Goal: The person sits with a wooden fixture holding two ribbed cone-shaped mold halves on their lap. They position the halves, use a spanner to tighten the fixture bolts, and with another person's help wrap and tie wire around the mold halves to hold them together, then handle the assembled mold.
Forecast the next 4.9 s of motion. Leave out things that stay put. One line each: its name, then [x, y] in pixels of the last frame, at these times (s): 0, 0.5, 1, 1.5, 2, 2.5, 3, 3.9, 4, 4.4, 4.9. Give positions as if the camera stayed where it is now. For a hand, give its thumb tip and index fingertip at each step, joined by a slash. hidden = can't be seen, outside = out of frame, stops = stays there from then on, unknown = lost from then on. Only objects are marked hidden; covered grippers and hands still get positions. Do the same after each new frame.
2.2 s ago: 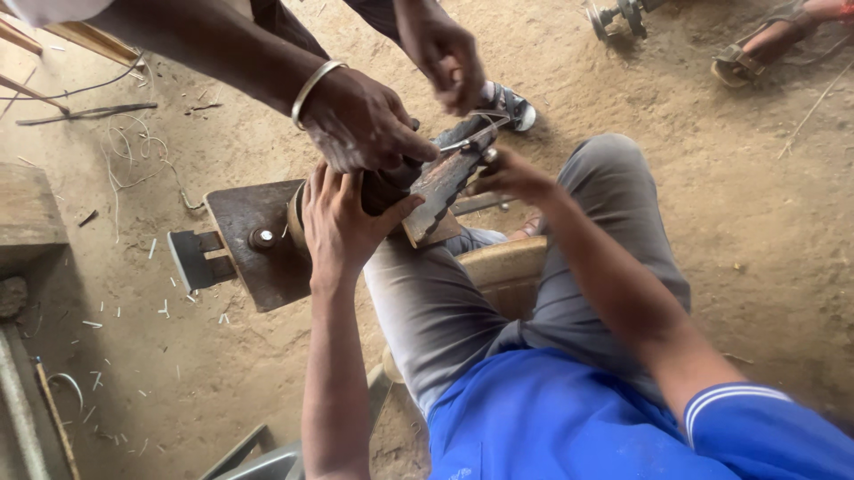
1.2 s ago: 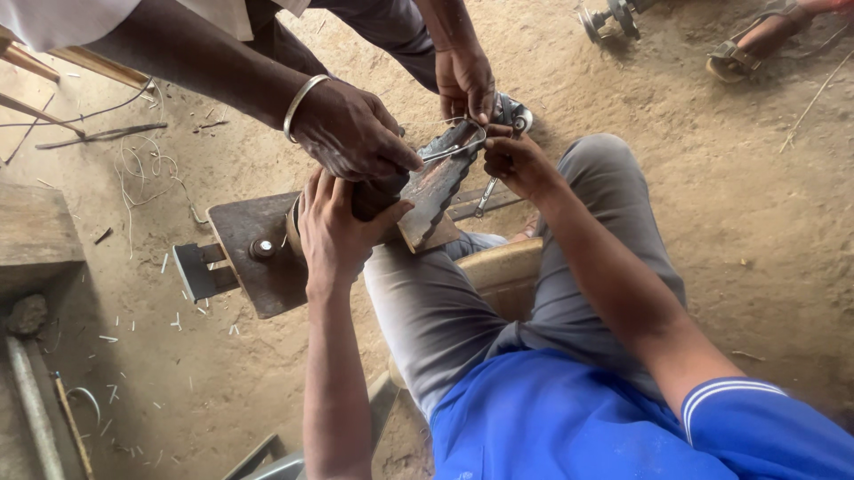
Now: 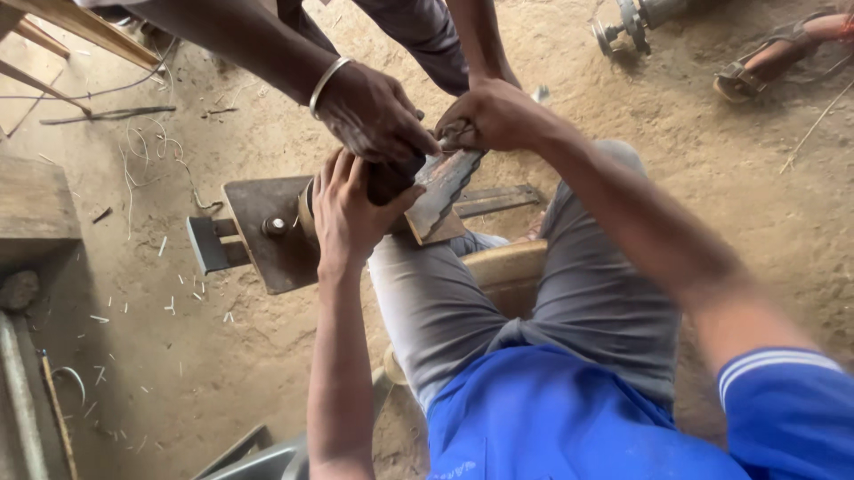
ribbed cone mold assembly on a plate: [355, 203] [355, 203] [355, 203] [355, 203] [355, 203] [355, 203] [355, 203] [356, 205] [356, 206] [365, 188] [457, 94]
steel spanner: [456, 133] [466, 119] [465, 99] [486, 81] [490, 85] [481, 94] [452, 130] [447, 140] [449, 138] [473, 129] [637, 65]
left hand: [421, 190]/[373, 144] [423, 191]/[374, 140] [423, 191]/[367, 135] [424, 195]/[372, 139] [424, 198]/[376, 149] [422, 197]/[376, 153] [422, 198]/[369, 137] [410, 206]/[373, 134] [405, 204]/[375, 134] [417, 192]/[394, 119] [548, 114]/[550, 26]
right hand: [450, 138]/[441, 132] [472, 125]/[455, 125] [468, 121]/[464, 106] [482, 99]/[481, 87] [484, 100]/[487, 89] [479, 108]/[471, 99] [467, 134]/[454, 131] [467, 141]/[446, 136] [470, 142]/[450, 135] [493, 125]/[469, 122] [616, 76]/[617, 60]

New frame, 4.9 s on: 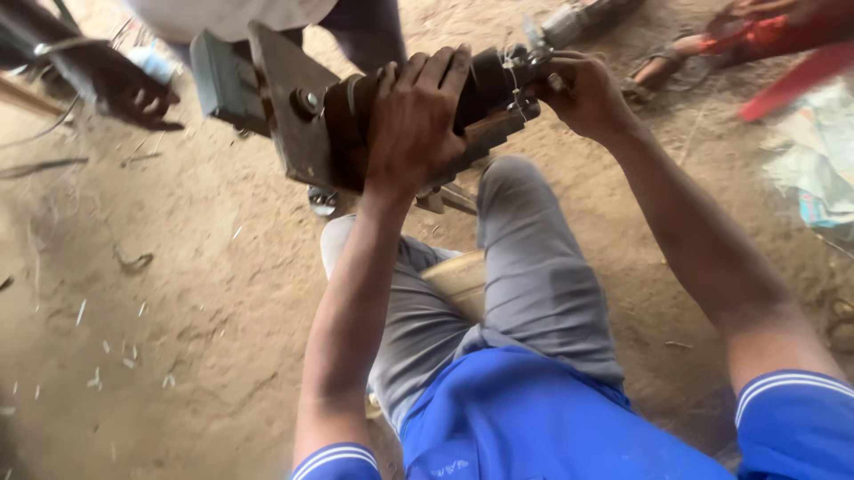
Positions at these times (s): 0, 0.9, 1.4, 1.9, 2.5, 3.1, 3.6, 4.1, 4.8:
ribbed cone mold assembly on a plate: [387, 113] [389, 137] [407, 128] [399, 127] [402, 126] [399, 125] [395, 125] [388, 120] [391, 119]
steel spanner: [544, 77] [534, 96] [544, 86] [541, 83] [541, 87] [538, 95] [540, 95] [506, 228] [432, 243]
left hand: [473, 125]/[463, 46] [473, 141]/[464, 69] [483, 131]/[483, 54] [474, 129]/[477, 54] [476, 130]/[478, 53] [478, 132]/[479, 53] [477, 127]/[479, 53] [473, 127]/[471, 47] [470, 135]/[477, 59]
right hand: [528, 88]/[527, 74] [533, 106]/[518, 97] [541, 91]/[535, 86] [525, 91]/[528, 87] [524, 101]/[522, 90] [516, 107]/[515, 102] [535, 101]/[528, 99] [555, 170]/[542, 154] [452, 178]/[451, 185]

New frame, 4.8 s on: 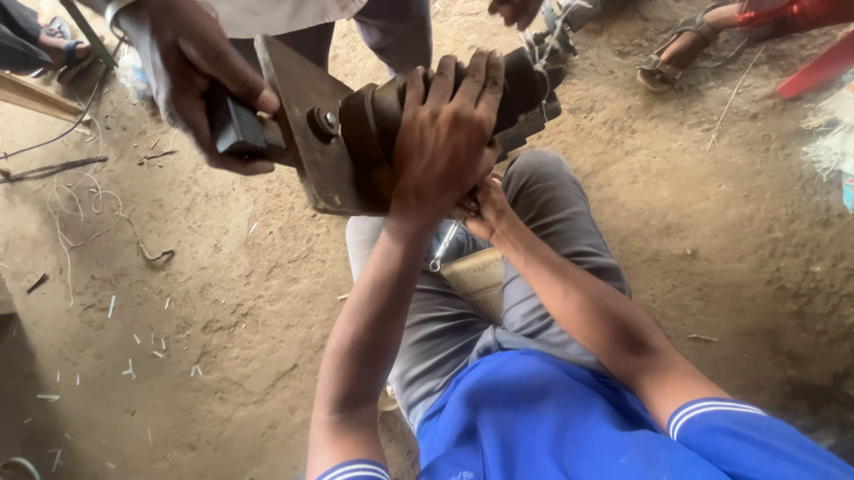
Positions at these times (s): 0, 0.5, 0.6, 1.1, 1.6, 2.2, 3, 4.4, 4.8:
ribbed cone mold assembly on a plate: [400, 127] [380, 151] [367, 154] [361, 153] [348, 157] [356, 149] stops
steel spanner: [448, 240] [413, 265] [415, 266] [508, 186] [486, 182] [483, 183] [538, 215] [580, 131] [655, 184]
white tie wire loop: [540, 60] [540, 60] [540, 60] [540, 60] [476, 144] [490, 139] [494, 136] [531, 136] [597, 189]
left hand: [487, 134]/[494, 52] [446, 158]/[466, 92] [432, 164]/[451, 100] [440, 176]/[449, 116] [427, 177]/[440, 118] [428, 166]/[454, 114] [479, 181]/[459, 113] [471, 168]/[454, 118] [469, 170]/[450, 120]
right hand: [469, 172]/[467, 179] [433, 204]/[429, 207] [429, 201]/[423, 208] [512, 166]/[516, 148] [480, 166]/[482, 157] [488, 165]/[492, 158] [536, 183]/[535, 170] [569, 97]/[565, 97] [651, 150]/[664, 150]

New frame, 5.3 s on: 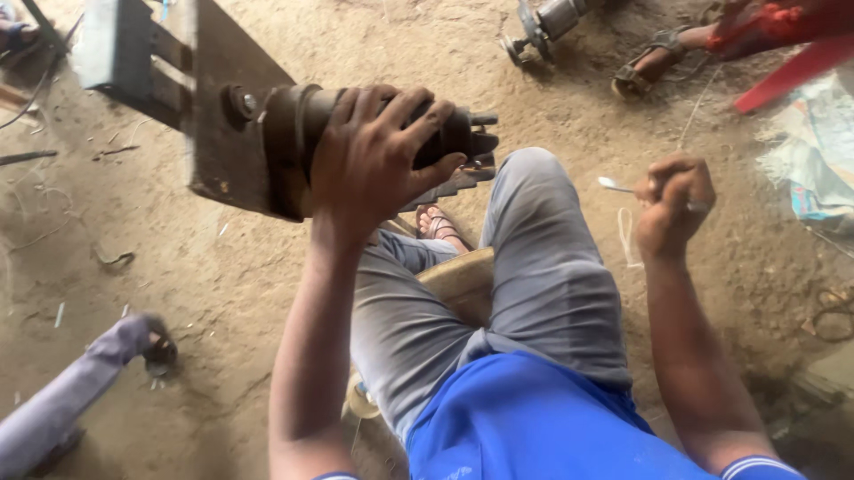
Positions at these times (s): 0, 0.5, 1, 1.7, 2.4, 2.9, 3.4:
steel spanner: [634, 189] [463, 275] [477, 280] stops
right hand: [683, 191]/[659, 181] [444, 240]/[450, 244] [448, 272]/[451, 257] outside outside outside outside

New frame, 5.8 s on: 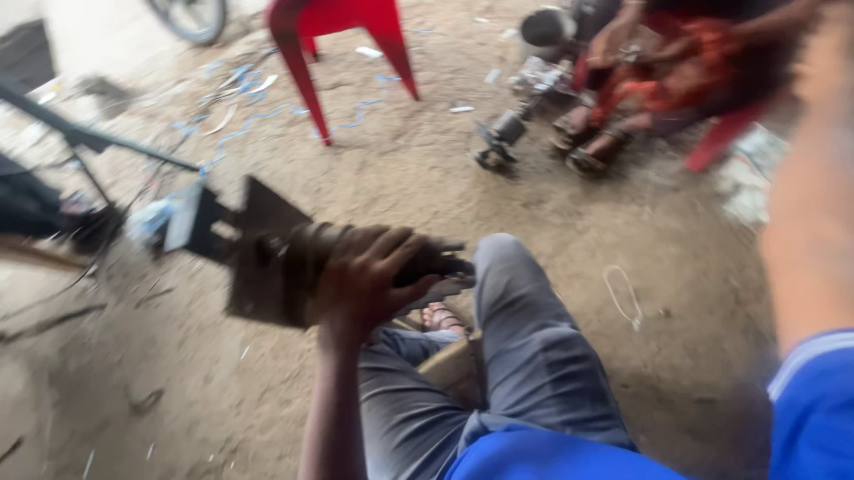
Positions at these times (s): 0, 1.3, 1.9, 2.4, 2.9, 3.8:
thin copper wire piece: hidden [600, 90] hidden hidden [398, 249] [452, 282]
left hand: [434, 280]/[421, 241] [435, 288]/[420, 247] [430, 257]/[387, 206] [401, 246]/[387, 232] [379, 227]/[390, 233] [421, 253]/[392, 232]

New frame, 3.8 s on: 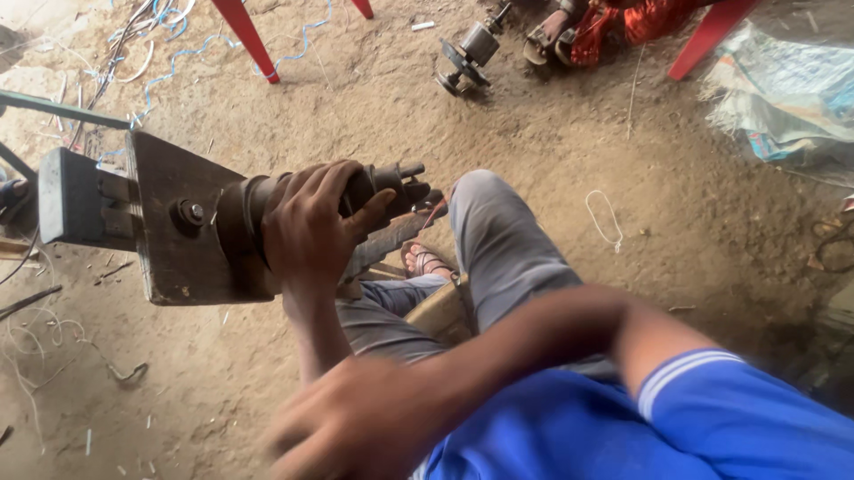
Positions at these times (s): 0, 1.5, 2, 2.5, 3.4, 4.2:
ribbed cone mold assembly on a plate: [274, 227] hidden hidden [309, 222] [311, 210] [316, 201]
thin copper wire piece: [430, 220] [499, 228] [500, 229] [520, 254] [455, 182] [470, 161]
right hand: outside/[302, 477] [525, 310]/[524, 297] [516, 316]/[512, 300] [512, 287]/[514, 269] [470, 182]/[472, 163] [473, 168]/[481, 146]

